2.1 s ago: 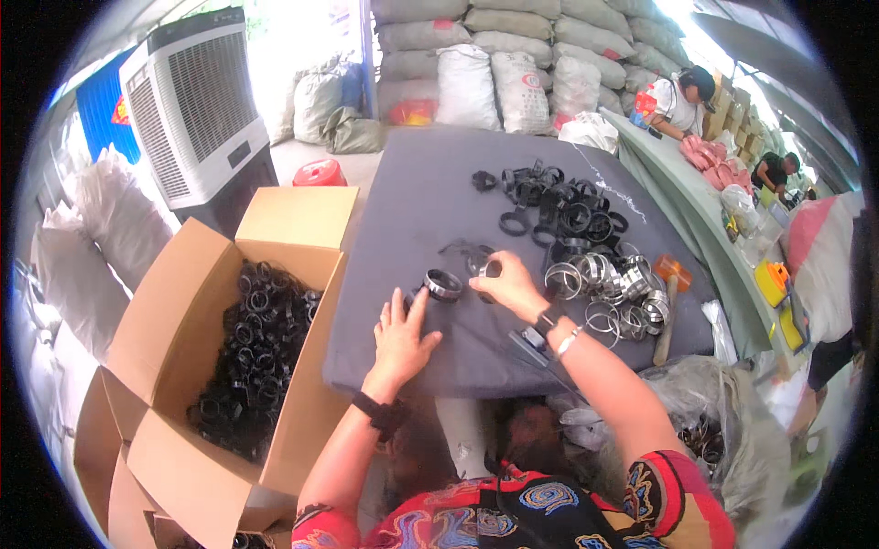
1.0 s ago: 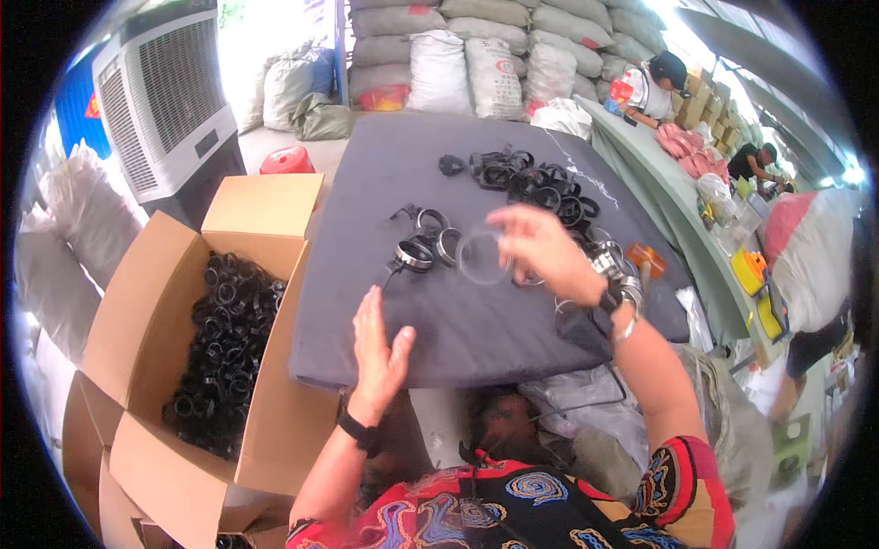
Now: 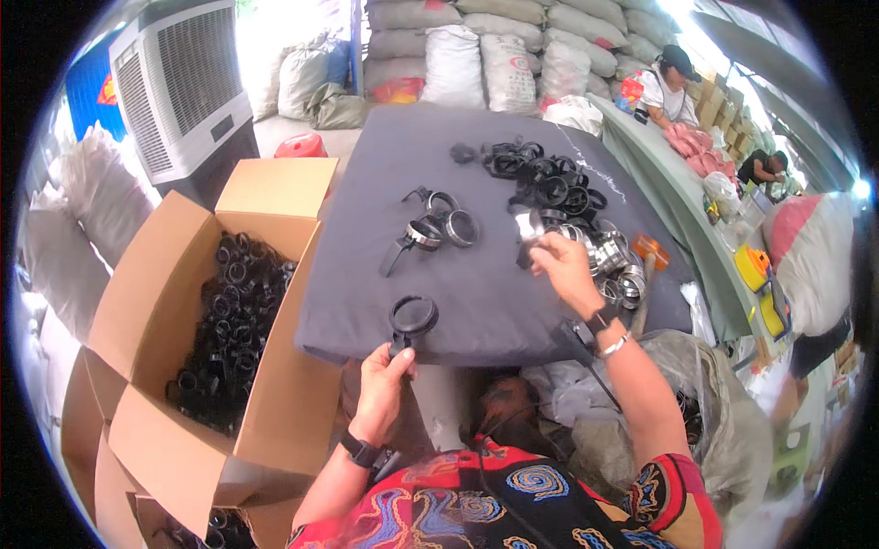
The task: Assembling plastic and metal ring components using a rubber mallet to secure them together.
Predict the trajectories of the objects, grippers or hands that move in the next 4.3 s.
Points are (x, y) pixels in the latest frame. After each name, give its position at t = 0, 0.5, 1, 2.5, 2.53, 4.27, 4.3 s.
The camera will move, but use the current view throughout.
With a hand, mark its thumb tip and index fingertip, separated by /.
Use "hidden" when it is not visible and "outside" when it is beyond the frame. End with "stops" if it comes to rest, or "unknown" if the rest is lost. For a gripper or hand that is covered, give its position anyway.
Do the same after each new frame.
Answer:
black plastic ring clamp: (413, 317) (409, 289) (395, 295) (398, 331) stops
shiny metal ring: (529, 225) (436, 334) (424, 345) (438, 304) (438, 304) (395, 331) (395, 329)
shiny metal ring: (532, 225) (442, 333) (504, 293) stops
left hand: (410, 350)/(410, 356) (427, 325)/(416, 325) (398, 345)/(387, 345) (382, 357)/(384, 375) (383, 357)/(384, 376) (383, 355)/(392, 366) (382, 353)/(391, 365)
right hand: (532, 254)/(531, 254) (458, 345)/(457, 340) (498, 309)/(504, 302) (444, 321)/(440, 289) (443, 321)/(437, 285) (384, 342)/(370, 307) (394, 348)/(374, 312)

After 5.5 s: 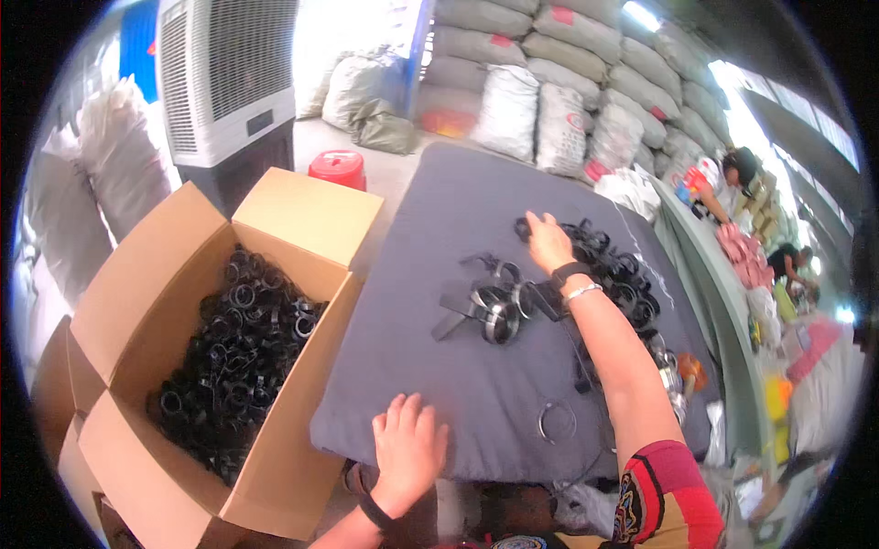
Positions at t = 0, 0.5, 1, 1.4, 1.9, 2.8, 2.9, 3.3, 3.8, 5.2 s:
shiny metal ring: (556, 423) (556, 423) (556, 423) (551, 415) (542, 478) (547, 436) (547, 436) (544, 451) (533, 478) (439, 468)
black plastic ring clamp: (525, 228) (526, 228) (459, 469) (434, 463) (449, 460) (451, 459) (449, 459) (448, 458) (448, 460) (439, 468)
left hand: (439, 430)/(429, 411) (444, 429)/(433, 413) (444, 454)/(464, 466) (406, 467)/(412, 485) (417, 466)/(419, 481) (420, 468)/(420, 481) (419, 468)/(419, 481) (419, 468)/(420, 480) (420, 469)/(421, 483) (424, 470)/(427, 481)
right hand: (530, 235)/(529, 217) (540, 238)/(538, 236) (486, 472)/(485, 464) (533, 428)/(560, 401) (537, 474)/(554, 457) (524, 433)/(556, 418) (526, 429)/(554, 419) (563, 451)/(526, 432) (539, 472)/(516, 455) (418, 445)/(422, 408)

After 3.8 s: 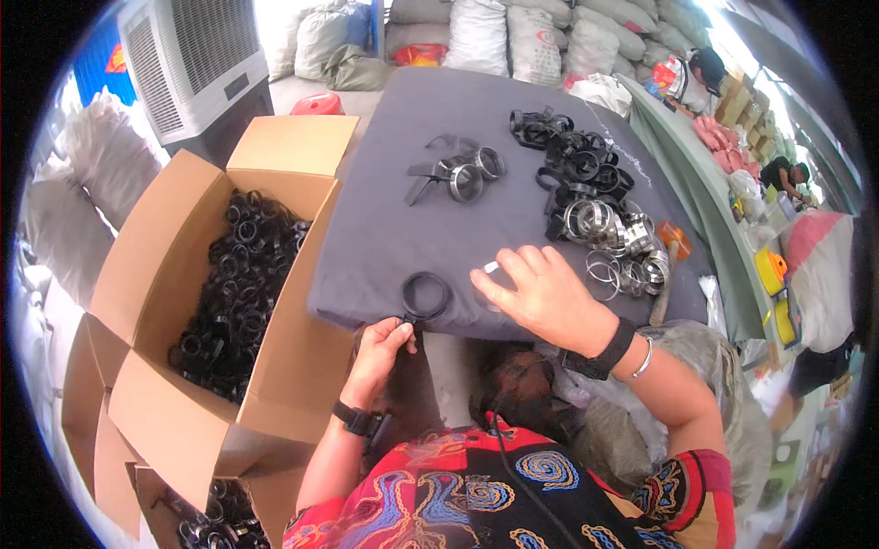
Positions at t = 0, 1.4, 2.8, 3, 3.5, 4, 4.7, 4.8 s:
shiny metal ring: (494, 281) (416, 300) (476, 195) stops
black plastic ring clamp: (426, 295) (418, 303) (475, 194) stops
black plastic ring clamp: hidden hidden hidden (552, 186) (529, 170) (496, 337) (440, 297) (440, 297)
left hand: (409, 326)/(413, 341) (415, 329)/(420, 341) (417, 273)/(415, 273) (417, 275)/(415, 275) (417, 272)/(414, 270) (454, 342)/(445, 348) (416, 323)/(417, 339) (417, 323)/(419, 340)
right hand: (513, 300)/(482, 274) (401, 295)/(402, 261) (484, 177)/(496, 172) (520, 186)/(524, 184) (536, 163)/(541, 151) (502, 315)/(490, 307) (582, 301)/(593, 296) (583, 298)/(593, 293)

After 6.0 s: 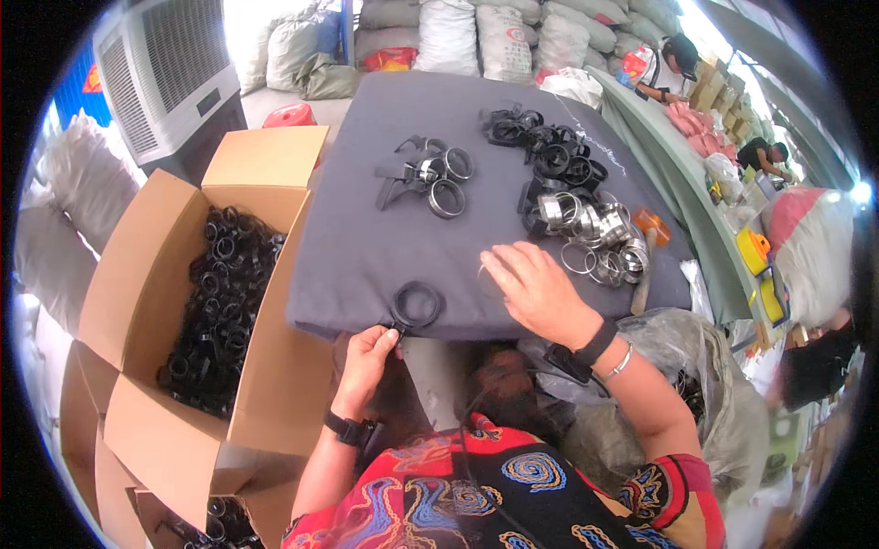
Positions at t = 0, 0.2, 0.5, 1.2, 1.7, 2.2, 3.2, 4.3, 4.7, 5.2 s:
black plastic ring clamp: (416, 305) (416, 304) (418, 304) (412, 311) (423, 267) (435, 222) (448, 197) stops
shiny metal ring: (492, 272) (481, 284) (434, 300) (408, 305) (422, 262) (436, 221) (451, 195) stops
black plastic ring clamp: hidden hidden hidden hidden hidden hidden (545, 173) (406, 305) stops
shiny metal ring: hidden hidden hidden hidden hidden hidden (581, 261) (515, 278) (508, 289) (490, 288)
left hand: (394, 332)/(398, 348) (394, 332)/(399, 348) (397, 332)/(402, 349) (402, 333)/(405, 349) (395, 340)/(401, 355) (377, 269)/(380, 264) (401, 271)/(398, 270) (383, 332)/(389, 347) stops
right hand: (512, 293)/(490, 254) (500, 299)/(474, 262) (447, 323)/(423, 271) (400, 310)/(394, 270) (378, 305)/(380, 274) (430, 246)/(429, 211) (554, 185)/(560, 175) (528, 299)/(530, 296) (517, 306)/(506, 265) (504, 301)/(486, 265)

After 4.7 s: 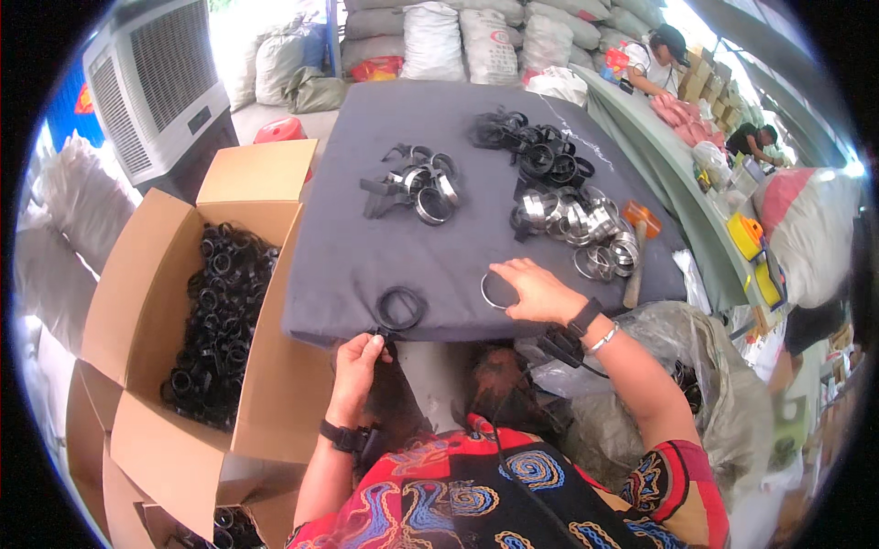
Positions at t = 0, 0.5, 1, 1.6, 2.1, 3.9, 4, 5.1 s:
black plastic ring clamp: (400, 309) (399, 309) (397, 307) (398, 308) (399, 307) hidden hidden (422, 215)
shiny metal ring: (499, 290) (479, 290) (488, 287) (485, 287) (478, 286) hidden hidden (425, 218)
left hand: (379, 338)/(384, 354) (381, 339)/(386, 355) (382, 339)/(388, 356) (383, 338)/(389, 355) (383, 339)/(390, 355) (382, 343)/(388, 359) (380, 346)/(389, 361) (370, 288)/(361, 274)
right hand: (508, 306)/(496, 266) (494, 302)/(475, 268) (492, 311)/(496, 256) (484, 308)/(497, 266) (477, 310)/(486, 271) (359, 316)/(355, 286) (357, 325)/(356, 290) (415, 255)/(416, 210)

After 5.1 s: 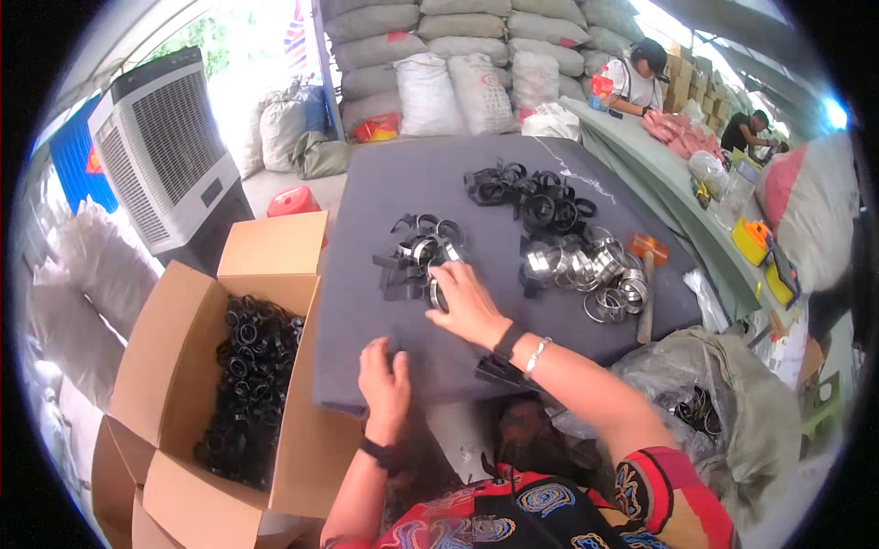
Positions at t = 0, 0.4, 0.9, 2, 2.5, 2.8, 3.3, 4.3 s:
black plastic ring clamp: (434, 292) (432, 240) (445, 291) stops
shiny metal ring: (438, 292) (434, 241) (448, 295) stops
shiny metal ring: hidden hidden hidden (597, 303) (533, 333) (497, 338) (451, 372) hidden
left hand: (395, 358)/(385, 345) (412, 359)/(409, 354) (410, 357)/(408, 353) (425, 392)/(426, 409) (413, 402)/(419, 413) (415, 404)/(421, 415) stops
right hand: (434, 323)/(430, 281) (430, 267)/(428, 240) (529, 239)/(529, 240) (587, 318)/(587, 314) (536, 352)/(530, 317) (517, 357)/(493, 326) (466, 389)/(443, 343) (396, 388)/(390, 359)

